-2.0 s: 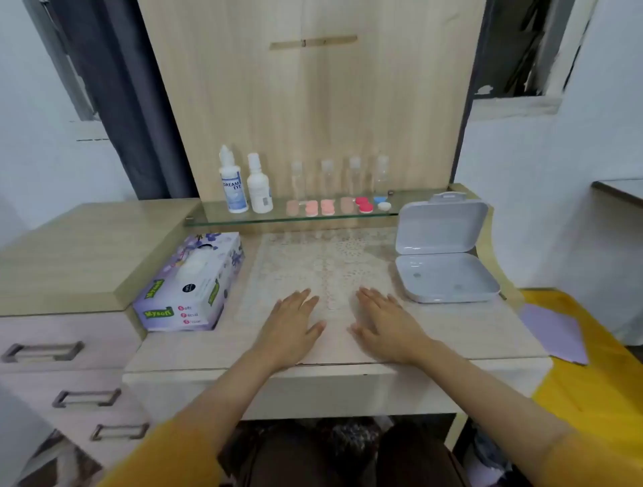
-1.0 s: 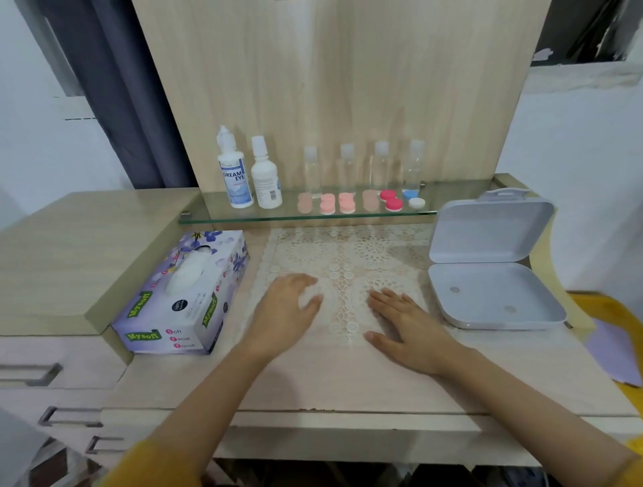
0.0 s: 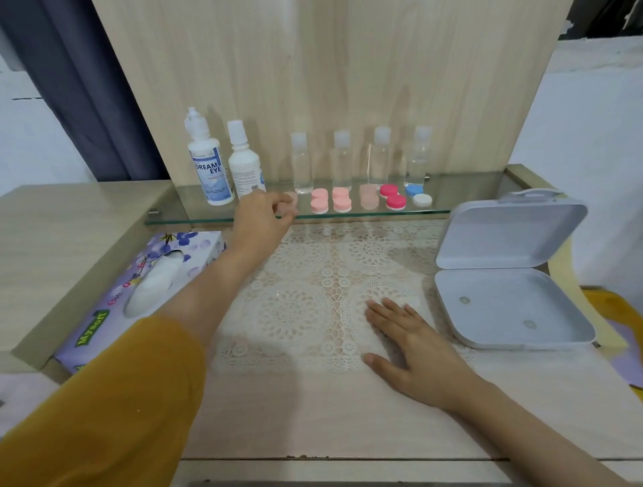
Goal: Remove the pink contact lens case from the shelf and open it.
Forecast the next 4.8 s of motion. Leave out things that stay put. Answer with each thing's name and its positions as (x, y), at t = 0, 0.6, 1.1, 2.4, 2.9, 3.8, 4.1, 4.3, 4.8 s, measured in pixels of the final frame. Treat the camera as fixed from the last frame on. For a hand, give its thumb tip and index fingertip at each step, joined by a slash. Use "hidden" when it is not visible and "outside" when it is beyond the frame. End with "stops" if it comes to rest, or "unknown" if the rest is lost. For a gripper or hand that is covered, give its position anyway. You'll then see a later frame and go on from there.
clear contact lens case base: (287, 205) (332, 346) (339, 355) (340, 363) stops
pale pink lens case cap: (285, 208) (320, 345) (327, 355) (329, 357) (329, 356) (328, 354) (324, 354) (316, 342) (301, 365)
pale pink lens case cap: (289, 198) (343, 342) (353, 349) (353, 358) stops
left hand: (291, 203)/(288, 192) (321, 354)/(330, 330) (337, 365)/(339, 332) (345, 366)/(328, 345) (345, 365)/(338, 339) (340, 365)/(340, 344) (345, 363)/(327, 347) (335, 349)/(322, 337) (338, 378)/(334, 344)
right hand: (361, 360)/(360, 303) (364, 356)/(361, 303) (346, 360)/(345, 330) (347, 366)/(344, 354) (345, 366)/(343, 351) (345, 366)/(340, 347) (337, 367)/(340, 347) (341, 367)/(342, 347) (345, 363)/(341, 348)

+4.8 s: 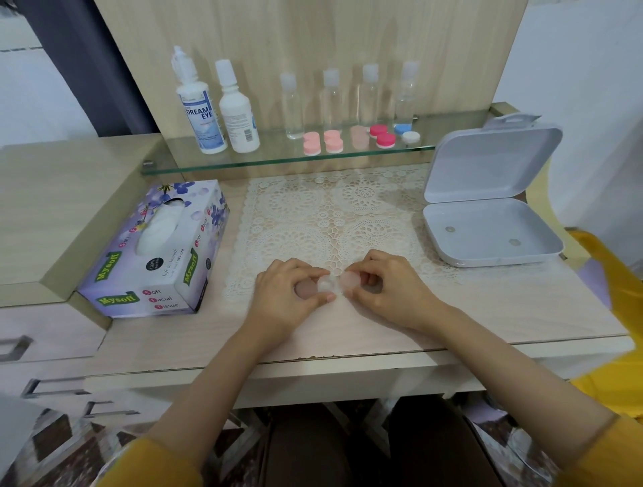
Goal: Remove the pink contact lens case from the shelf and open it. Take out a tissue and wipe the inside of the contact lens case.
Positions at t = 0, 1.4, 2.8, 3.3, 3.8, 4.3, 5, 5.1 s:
clear contact lens case base: (337, 284) (335, 283) (337, 282) (335, 282) (405, 243) (505, 219) (482, 224) (483, 223)
pale pink lens case cap: (349, 281) (349, 278) (372, 282) stops
left hand: (339, 293)/(333, 271) (334, 290)/(331, 271) (335, 293)/(327, 274) (331, 293)/(320, 268) (353, 278)/(343, 248) (416, 281)/(396, 263) (411, 279)/(397, 260) (411, 279)/(396, 261)
right hand: (344, 286)/(340, 275) (342, 278)/(337, 264) (341, 284)/(345, 263) (338, 282)/(342, 267) (405, 247)/(409, 231) (503, 223)/(508, 206) (502, 230)/(494, 210) (504, 227)/(495, 209)

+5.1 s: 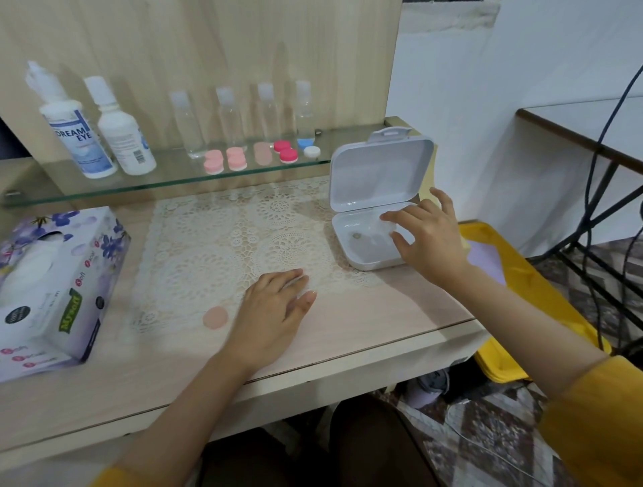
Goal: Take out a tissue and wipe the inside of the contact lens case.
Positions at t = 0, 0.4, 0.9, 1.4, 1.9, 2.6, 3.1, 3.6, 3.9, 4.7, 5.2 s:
clear contact lens case base: (382, 228) (383, 228) (386, 225) (304, 252) (248, 298) (243, 302) stops
white tissue: (30, 268) (30, 268) (30, 268) (30, 268) (30, 268) (30, 268) (43, 256) (42, 257) (30, 231) (134, 254) (208, 294)
left hand: (313, 291)/(309, 272) (318, 291)/(311, 273) (312, 292)/(311, 271) (242, 275)/(242, 254) (184, 309)/(185, 282) (42, 241)/(52, 242) (35, 268)/(39, 255) (12, 260)/(29, 269) outside (123, 239)/(140, 230) (212, 266)/(218, 263)
right hand: (400, 230)/(389, 214) (399, 229)/(389, 215) (402, 226)/(393, 212) (304, 255)/(311, 242) (255, 300)/(255, 282) (285, 270)/(279, 280) (285, 273)/(272, 267) (284, 272)/(272, 262) (279, 272)/(271, 264) (275, 261)/(265, 254) (216, 275)/(221, 262)

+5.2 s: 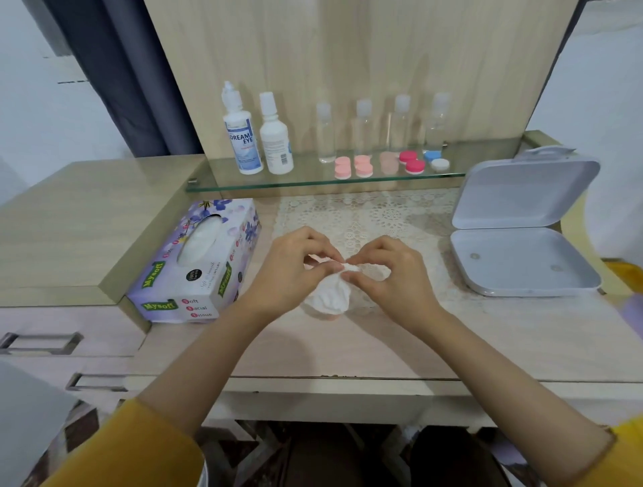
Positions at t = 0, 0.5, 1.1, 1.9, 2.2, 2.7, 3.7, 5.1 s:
clear contact lens case base: (354, 302) (354, 302) (354, 302) (371, 296) (368, 297) (369, 298) (367, 297) (366, 291)
white tissue: (333, 288) (336, 278) (318, 292) (347, 296) (349, 300) (350, 302) (349, 304) (337, 284)
left hand: (340, 263)/(347, 261) (335, 269)/(343, 263) (330, 287)/(337, 273) (353, 294)/(359, 280) (352, 296)/(353, 294) (338, 296)/(356, 292) (332, 295)/(349, 296) (340, 278)/(340, 279)
right hand: (341, 272)/(345, 260) (344, 272)/(352, 269) (375, 295)/(368, 272) (372, 303)/(369, 292) (373, 305)/(368, 293) (374, 306)/(369, 291) (373, 305)/(368, 291) (376, 300)/(370, 282)

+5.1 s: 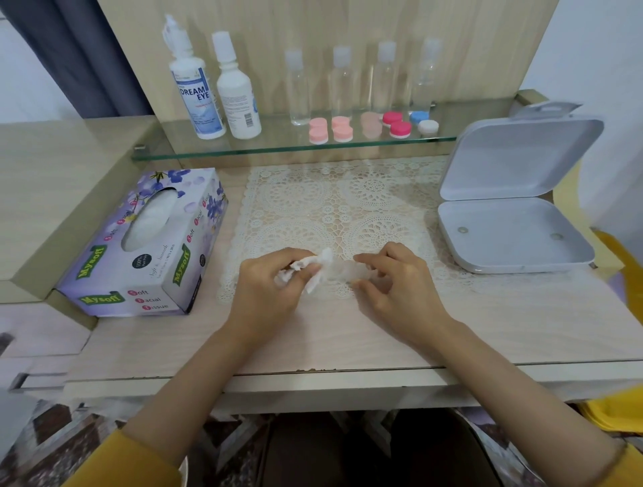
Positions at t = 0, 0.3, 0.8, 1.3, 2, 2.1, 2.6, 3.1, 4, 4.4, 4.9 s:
clear contact lens case base: (347, 271) (355, 268) (349, 270) (342, 272) (336, 275) (335, 274) (335, 279) stops
white tissue: (312, 268) (329, 272) (341, 270) (386, 262) (354, 266) (355, 271) (362, 285) (361, 286) (369, 280) (361, 289) (363, 281)
left hand: (317, 259)/(317, 260) (333, 266)/(340, 261) (337, 266)/(339, 245) (341, 283)/(343, 257) (339, 284)/(338, 260) (338, 284)/(337, 260) (334, 285)/(334, 263) (333, 293)/(333, 270) stops
right hand: (357, 282)/(351, 261) (349, 272)/(343, 257) (351, 268)/(361, 268) (366, 265)/(374, 256) (366, 268)/(357, 267) (366, 269)/(358, 266) (358, 287)/(355, 277) (360, 286)/(355, 280) (365, 280)/(362, 275) (356, 288)/(353, 283) (362, 278)/(357, 278)

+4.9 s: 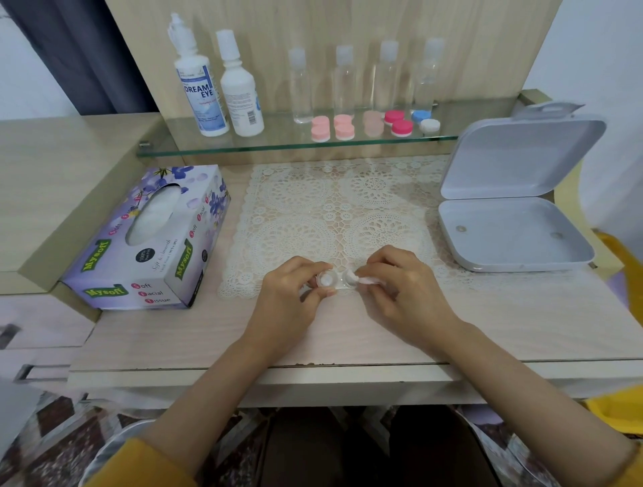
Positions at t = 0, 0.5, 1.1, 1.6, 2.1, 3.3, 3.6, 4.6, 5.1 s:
clear contact lens case base: (335, 279) (341, 268) (361, 251) (358, 245) (365, 257) (358, 259) (364, 263) (356, 249) (337, 245)
white tissue: (363, 278) (399, 250) (355, 283) (354, 277) (326, 279) (325, 284) (335, 286) (327, 283) (357, 281)
left hand: (332, 289)/(330, 269) (340, 272)/(338, 258) (333, 251)/(351, 257) (347, 258)/(348, 263) (330, 255)/(335, 251) (341, 268)/(346, 256) (356, 271)/(343, 263) (345, 267)/(344, 240) (332, 252)/(333, 234)
right hand: (361, 275)/(356, 275) (386, 238)/(374, 224) (366, 251)/(371, 255) (371, 251)/(371, 258) (376, 259)/(374, 250) (367, 255)/(359, 245) (365, 260)/(356, 250) (349, 263)/(354, 248) (357, 275)/(371, 274)

